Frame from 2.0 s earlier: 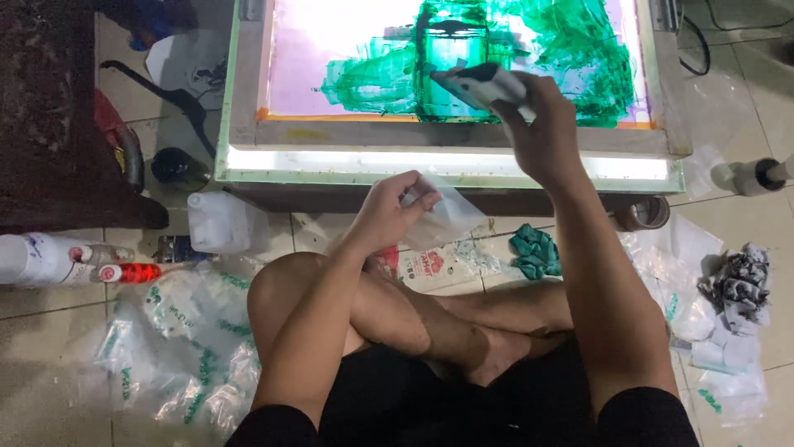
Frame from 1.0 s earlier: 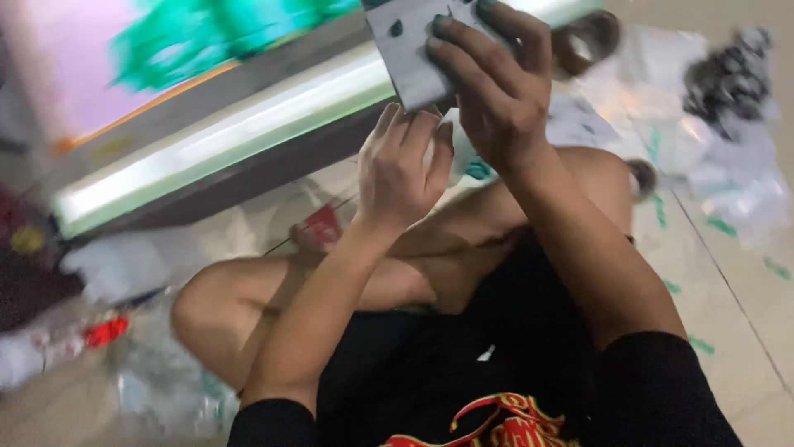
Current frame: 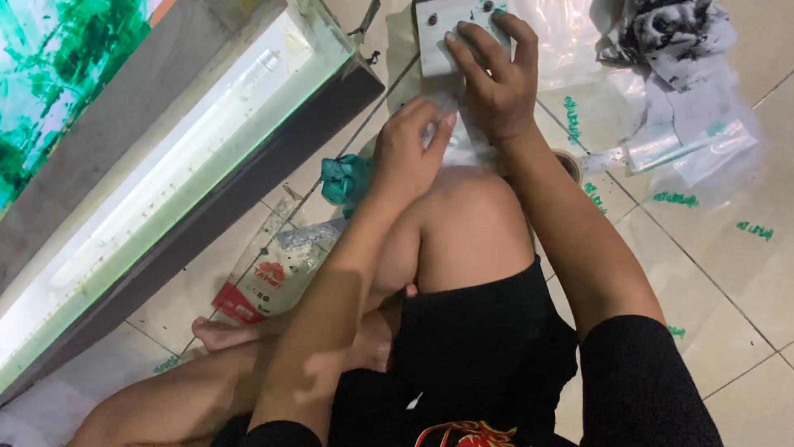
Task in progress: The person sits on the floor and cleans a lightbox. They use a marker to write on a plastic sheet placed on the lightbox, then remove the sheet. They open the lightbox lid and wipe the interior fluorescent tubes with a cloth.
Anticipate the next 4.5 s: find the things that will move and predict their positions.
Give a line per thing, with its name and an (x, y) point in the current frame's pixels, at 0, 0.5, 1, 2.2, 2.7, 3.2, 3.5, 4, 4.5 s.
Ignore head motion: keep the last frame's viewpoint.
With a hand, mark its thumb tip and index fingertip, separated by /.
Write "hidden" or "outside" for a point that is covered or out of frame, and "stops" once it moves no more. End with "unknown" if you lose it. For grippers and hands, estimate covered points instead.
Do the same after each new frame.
white squeegee: (453, 40) (438, 27) (440, 25) (415, 71) (415, 71) (415, 71) (415, 71) (415, 71) hidden
clear plastic sheet: (444, 124) (444, 129) (453, 126) (8, 427) (25, 378) (1, 305) outside outside outside
hinged screen-printing frame (lightbox lid): (81, 106) (81, 106) (81, 106) (81, 106) (81, 106) (139, 122) outside hidden hidden
left hand: (450, 115)/(436, 134) (449, 111)/(441, 126) (437, 92)/(436, 92) outside/(24, 424) outside outside outside outside unknown
right hand: (456, 46)/(451, 39) (445, 36)/(439, 19) (450, 57)/(457, 10) (47, 381)/outside (46, 335)/(49, 327) outside/(16, 285) outside outside outside

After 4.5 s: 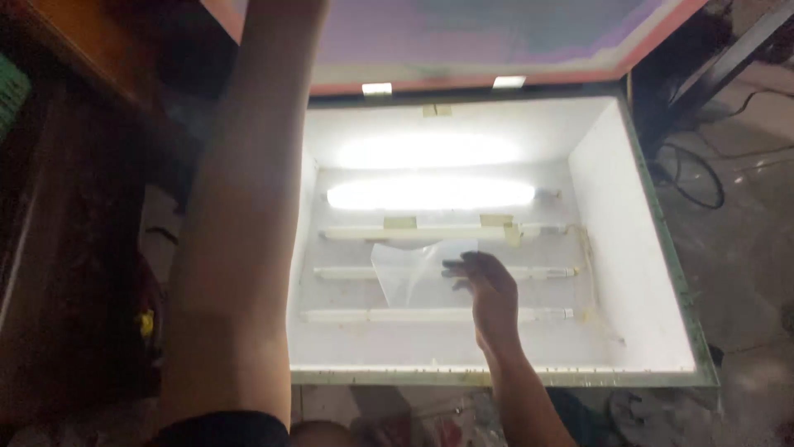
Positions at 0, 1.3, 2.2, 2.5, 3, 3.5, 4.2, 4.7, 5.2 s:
clear plastic sheet: (422, 271) (468, 221) (424, 273) (410, 284) (435, 276) (447, 261) stops
hinged screen-printing frame (lightbox lid): hidden outside (446, 86) stops
right hand: (469, 262)/(461, 250) (507, 183)/(500, 208) (474, 230)/(464, 237) (454, 244)/(449, 265) (493, 261)/(501, 244) (497, 254)/(515, 247) (475, 279)/(475, 260) stops

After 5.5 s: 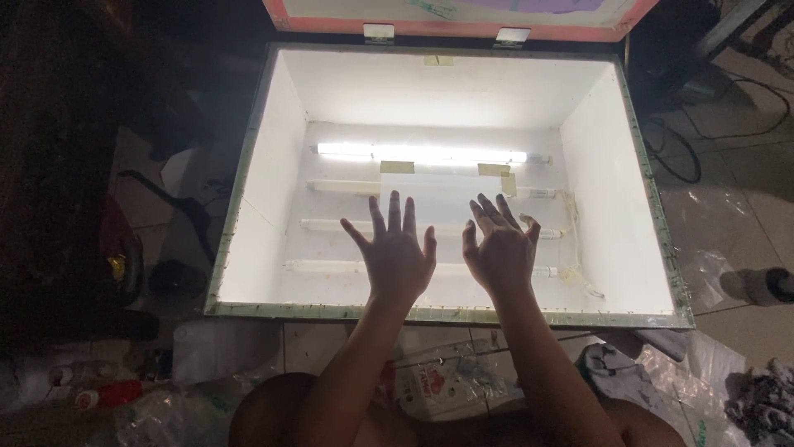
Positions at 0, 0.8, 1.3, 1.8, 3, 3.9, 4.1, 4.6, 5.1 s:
left hand: (430, 230)/(410, 202) (428, 231)/(406, 201) (428, 231)/(406, 201) (436, 234)/(424, 203) (429, 236)/(413, 208) (428, 236)/(412, 210) (427, 237)/(411, 211) (428, 237)/(410, 210) (458, 229)/(447, 192)
right hand: (471, 223)/(470, 206) (479, 222)/(478, 203) (482, 221)/(487, 201) (479, 221)/(479, 199) stops

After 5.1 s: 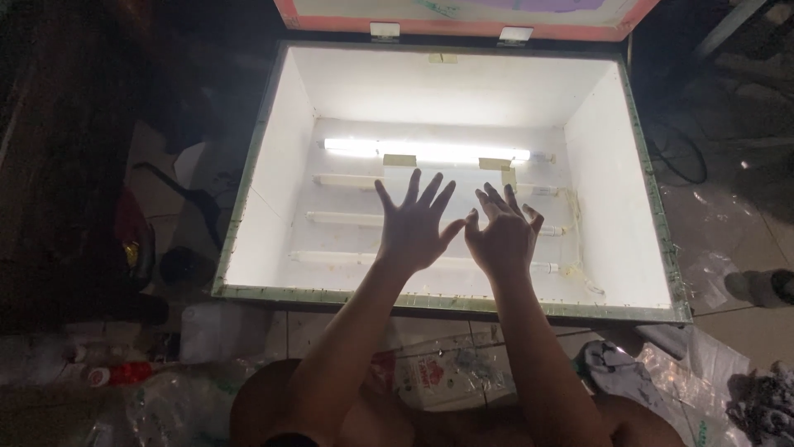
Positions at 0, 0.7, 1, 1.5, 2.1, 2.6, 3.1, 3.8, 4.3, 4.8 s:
clear plastic sheet: (452, 201) (430, 231) (449, 288) (583, 282) stops
green cloth: hidden (574, 407) (574, 407) (574, 407) (574, 407) (544, 375) (647, 387) (479, 155) (439, 159) (452, 149)
left hand: (457, 221)/(447, 186) (416, 270)/(398, 224) (420, 310)/(420, 301) (482, 336)/(495, 306) (475, 326)/(485, 293) (509, 354)/(535, 314) (525, 353)/(545, 310) (386, 259)/(370, 234) (370, 246)/(354, 230) (372, 246)/(355, 229)
right hand: (473, 216)/(476, 196) (473, 235)/(471, 232) (473, 322)/(486, 302) (583, 339)/(587, 285) (624, 352)/(620, 329) (558, 382)/(564, 362) (651, 382)/(648, 362) (442, 154)/(466, 145) (429, 166)/(437, 142) (436, 162)/(445, 136)

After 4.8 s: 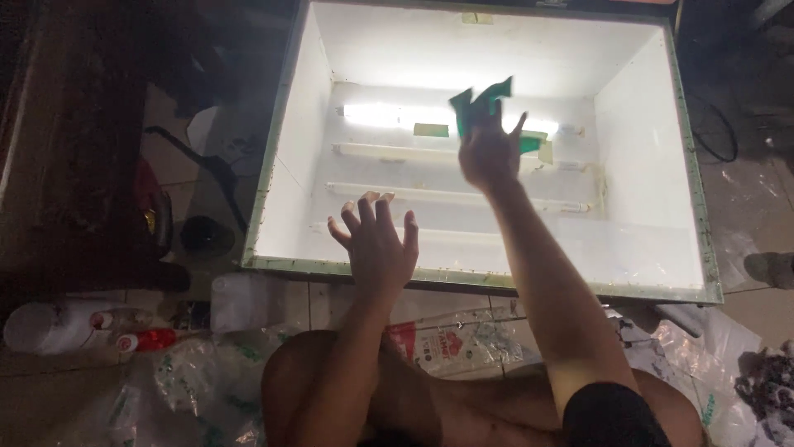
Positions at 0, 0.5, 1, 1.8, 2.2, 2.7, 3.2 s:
green cloth: (490, 118) (488, 157) (396, 176) (376, 172) (474, 159) (449, 193) (510, 185)
left hand: (408, 219)/(390, 201) (406, 221)/(387, 203) (383, 238)/(374, 218) (327, 261)/(321, 246) (335, 249)/(333, 238) (325, 237)/(328, 230) (325, 227)/(325, 226)
right hand: (470, 132)/(479, 104) (477, 168)/(485, 136) (390, 192)/(391, 163) (365, 194)/(359, 168) (492, 160)/(486, 139) (465, 169)/(509, 150) (483, 189)/(504, 157)

